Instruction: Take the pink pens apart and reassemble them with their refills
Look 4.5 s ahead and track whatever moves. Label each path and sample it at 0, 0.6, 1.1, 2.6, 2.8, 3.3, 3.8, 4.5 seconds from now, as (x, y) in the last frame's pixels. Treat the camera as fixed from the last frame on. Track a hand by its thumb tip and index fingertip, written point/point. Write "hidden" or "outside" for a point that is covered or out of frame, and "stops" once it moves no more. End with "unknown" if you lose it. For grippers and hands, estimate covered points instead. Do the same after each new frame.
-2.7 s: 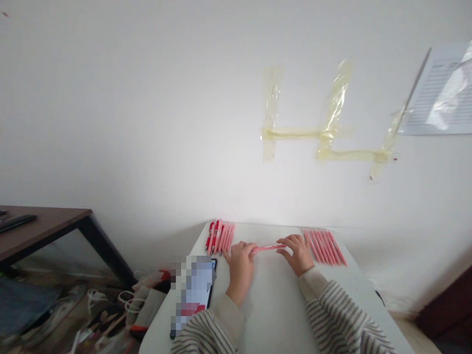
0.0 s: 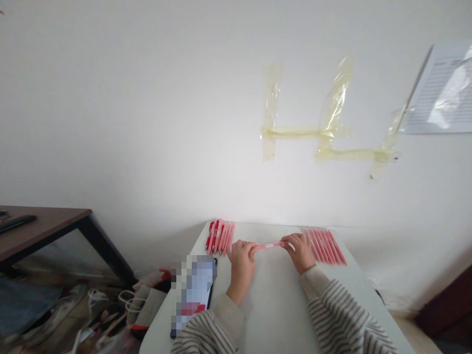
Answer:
pink pen: (269, 246) (276, 246) (293, 248) (294, 251) (295, 251) (294, 252) (293, 252) (313, 232)
left hand: (254, 248)/(257, 248) (262, 253)/(262, 250) (262, 260)/(262, 250) stops
right hand: (281, 242)/(280, 243) (294, 233)/(291, 235) (304, 229)/(298, 228) (303, 232)/(304, 240) (305, 229)/(303, 240) (303, 230)/(303, 240) (302, 232)/(295, 233) (312, 232)/(311, 227)

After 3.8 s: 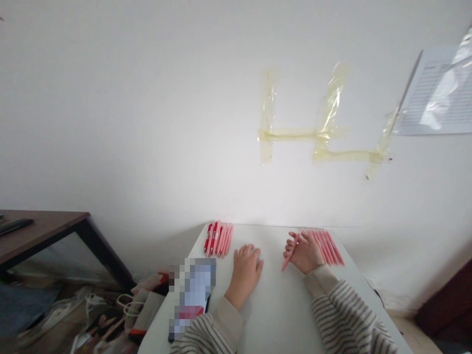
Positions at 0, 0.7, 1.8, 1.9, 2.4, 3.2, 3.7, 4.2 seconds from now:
pink pen: (291, 253) (311, 232) (309, 244) stops
right hand: (300, 233)/(293, 234) (310, 233)/(309, 228) (308, 241)/(308, 239) (308, 241)/(308, 239) (308, 240)/(308, 239) (302, 240)/(300, 236) (279, 255)/(275, 243) (280, 254)/(275, 243)

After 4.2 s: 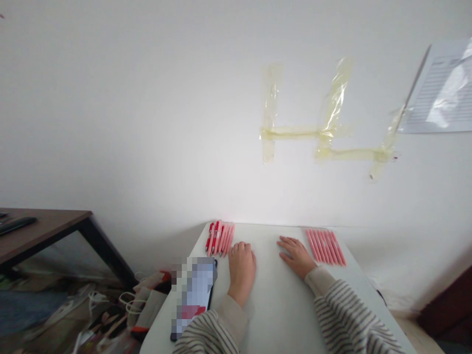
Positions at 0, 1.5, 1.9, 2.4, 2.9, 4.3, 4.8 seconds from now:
pink pen: (230, 238) (262, 246) (268, 254) stops
right hand: (282, 254)/(277, 242) (282, 249)/(278, 236) (281, 251)/(278, 250) (282, 248)/(279, 248) (284, 248)/(281, 245) (283, 251)/(282, 251) (283, 251)/(281, 252)

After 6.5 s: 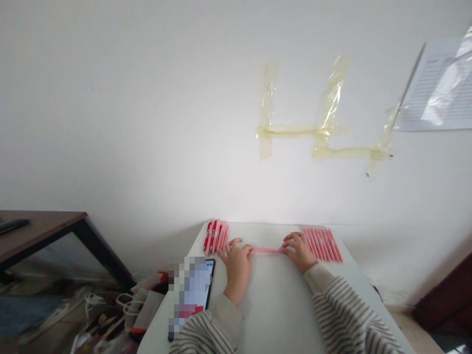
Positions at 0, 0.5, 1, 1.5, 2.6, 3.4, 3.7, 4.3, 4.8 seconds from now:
pink pen: (268, 251) (267, 252) (267, 251) (267, 252) (283, 244) (279, 246) (277, 247) (272, 252) (271, 252)
left hand: (252, 252)/(253, 250) (252, 253)/(254, 251) (251, 252)/(253, 252) (250, 255)/(253, 252) (245, 254)/(245, 252) (242, 253)/(240, 249) (244, 251)/(241, 249) (261, 257)/(261, 255) (262, 259)/(263, 257)
right hand: (282, 249)/(281, 250) (282, 250)/(281, 250) (283, 251)/(282, 249) (282, 249)/(279, 247) (290, 243)/(288, 243) (285, 246)/(283, 245) (284, 247)/(281, 247) (282, 248)/(277, 248) (280, 249)/(275, 248)

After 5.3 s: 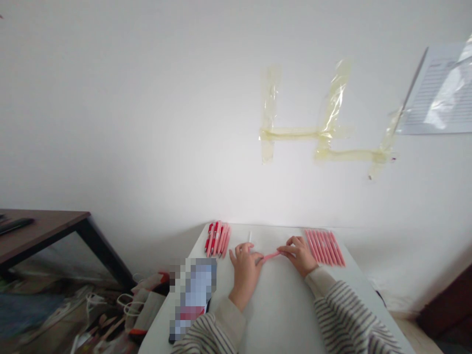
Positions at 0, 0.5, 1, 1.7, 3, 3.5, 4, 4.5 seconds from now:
pink pen: (272, 255) (273, 255) (273, 256) (273, 254) (281, 249) stops
right hand: (281, 251)/(276, 250) (283, 252)/(279, 248) (284, 251)/(280, 251) (283, 248)/(280, 248) (289, 245)/(286, 245) stops

